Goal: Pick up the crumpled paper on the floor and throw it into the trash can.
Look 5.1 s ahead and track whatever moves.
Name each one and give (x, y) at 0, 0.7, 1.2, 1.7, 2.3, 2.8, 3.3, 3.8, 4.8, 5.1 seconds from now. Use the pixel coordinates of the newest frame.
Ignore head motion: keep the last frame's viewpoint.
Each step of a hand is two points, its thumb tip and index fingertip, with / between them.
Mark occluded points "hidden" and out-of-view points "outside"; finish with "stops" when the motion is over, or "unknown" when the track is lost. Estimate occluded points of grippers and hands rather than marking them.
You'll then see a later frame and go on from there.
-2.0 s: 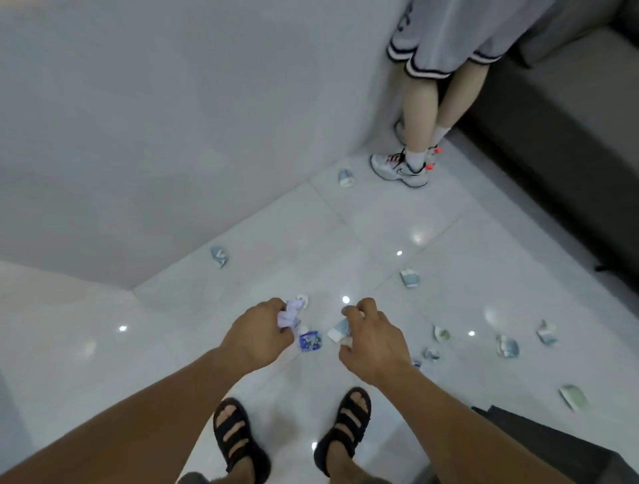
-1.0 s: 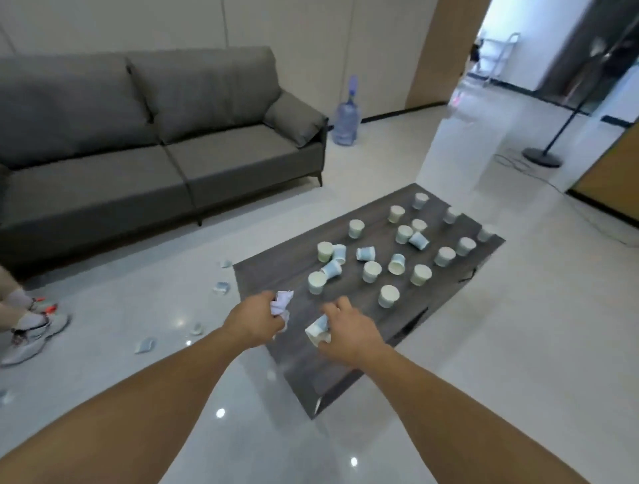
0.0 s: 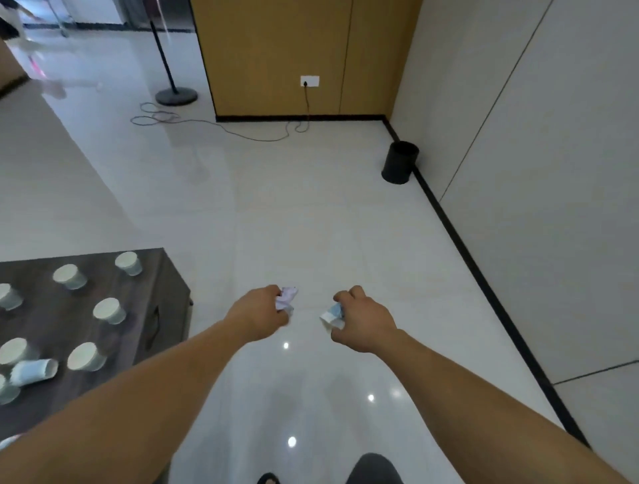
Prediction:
crumpled lilac paper: (286, 298) (364, 177) (386, 126) (405, 97) (416, 94) (410, 130) (401, 159) (401, 159) hidden hidden
crushed blue and white paper cup: (332, 316) (402, 174) (415, 123) (435, 89) (436, 80) (419, 117) hidden hidden hidden hidden
left hand: (286, 309)/(285, 300) (377, 165)/(373, 165) (393, 111)/(390, 111) (414, 81)/(410, 81) (421, 76)/(419, 77) (415, 112)/(412, 114) (403, 138)/(397, 137) (392, 82)/(383, 80) (370, 101)/(356, 106) (387, 134)/(378, 144)
right hand: (328, 327)/(335, 295) (401, 178)/(403, 166) (414, 125)/(418, 119) (434, 91)/(437, 86) (435, 81)/(437, 78) (419, 117)/(421, 116) (407, 142)/(410, 140) (401, 84)/(400, 81) (371, 94)/(351, 90) (380, 128)/(358, 128)

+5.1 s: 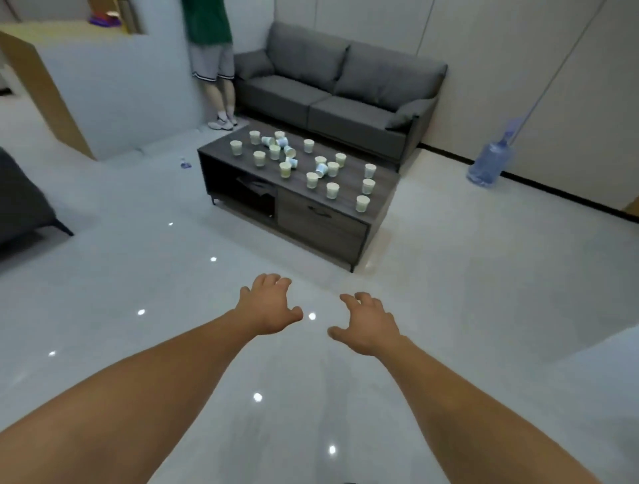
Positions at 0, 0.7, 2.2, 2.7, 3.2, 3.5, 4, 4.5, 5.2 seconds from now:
blue printed wrapper: (186, 165) (186, 165) (186, 165) (186, 165) (186, 165) (186, 165) (186, 169) (173, 157) (165, 157)
left hand: (300, 308)/(287, 277) (174, 206)/(156, 196) (121, 83)/(116, 81) (132, 70)/(128, 70) (143, 84)/(140, 87) (157, 113)/(155, 116) (177, 162)/(175, 165) (172, 155)/(172, 157) (163, 155)/(165, 156)
right hand: (328, 327)/(344, 292) (204, 210)/(206, 193) (148, 91)/(154, 88) (154, 77)/(159, 75) (159, 90)/(165, 90) (169, 119)/(173, 120) (186, 169)/(188, 166) (176, 157)/(176, 156) (179, 155)/(179, 154)

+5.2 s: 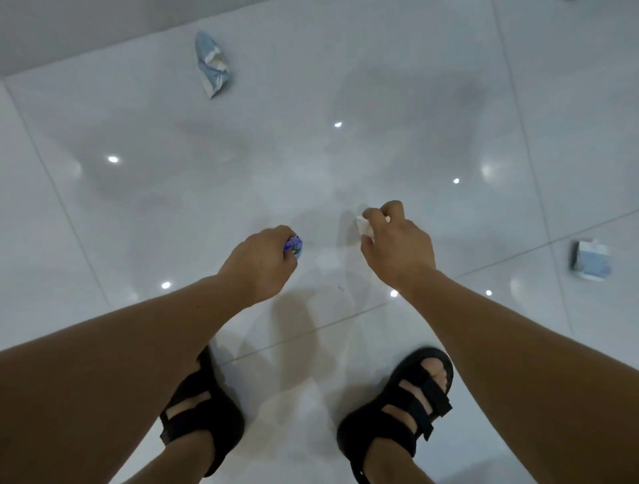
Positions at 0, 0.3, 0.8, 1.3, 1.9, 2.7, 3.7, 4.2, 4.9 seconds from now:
blue printed wrapper: (294, 245) (285, 228) hidden hidden hidden hidden hidden hidden hidden
crumpled white tissue: (366, 226) (347, 247) outside hidden hidden hidden hidden hidden hidden
left hand: (289, 247)/(295, 245) (279, 230)/(286, 231) unknown
right hand: (368, 233)/(370, 212) (355, 252)/(351, 236) unknown

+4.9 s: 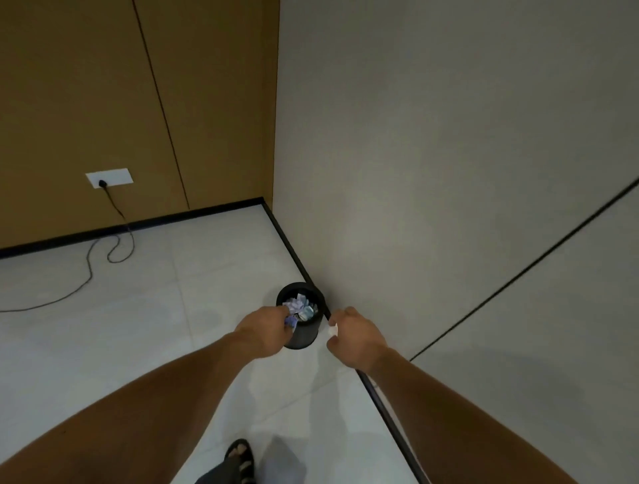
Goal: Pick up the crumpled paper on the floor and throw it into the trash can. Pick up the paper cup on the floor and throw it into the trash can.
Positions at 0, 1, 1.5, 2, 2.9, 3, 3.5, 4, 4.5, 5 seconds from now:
crumpled white tissue: (332, 330) (306, 290) hidden hidden hidden hidden hidden hidden hidden hidden
left hand: (289, 321)/(283, 327) (300, 291)/(297, 293) (286, 281)/(276, 274) (234, 231)/(215, 225) outside unknown
right hand: (332, 337)/(332, 322) (307, 290)/(307, 284) (300, 280)/(299, 270) (259, 231)/(251, 219) outside unknown

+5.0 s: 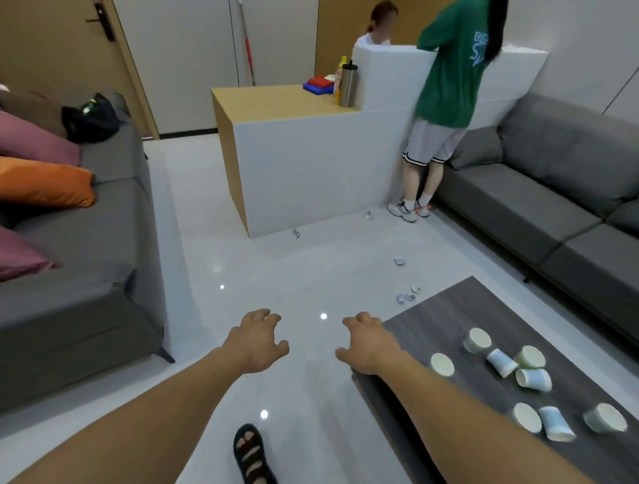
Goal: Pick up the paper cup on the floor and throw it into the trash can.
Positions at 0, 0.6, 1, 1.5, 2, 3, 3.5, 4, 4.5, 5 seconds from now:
flattened blue and white paper cup: (297, 233) (297, 233) (297, 233) (297, 233) (297, 233) (313, 219) (339, 208) (359, 204) (360, 214) (379, 192)
crushed blue and white paper cup: (367, 215) (367, 215) (367, 215) (367, 215) (367, 215) (367, 215) (367, 215) (367, 215) (367, 214) (384, 195)
left hand: (286, 339)/(276, 312) (296, 210)/(292, 201) (298, 176)/(293, 172) (301, 162)/(299, 161) (303, 206)/(302, 205) (315, 216)/(314, 215) (342, 207)/(341, 206) (362, 204)/(362, 202) (362, 214)/(362, 211) (381, 192)/(381, 189)
right hand: (339, 347)/(346, 317) (328, 224)/(338, 215) (324, 183)/(331, 179) (317, 170)/(323, 170) (314, 210)/(320, 211) (311, 220)/(314, 220) (353, 211)/(361, 209) (369, 206)/(376, 203) (363, 216)/(370, 210) (382, 196)/(386, 192)

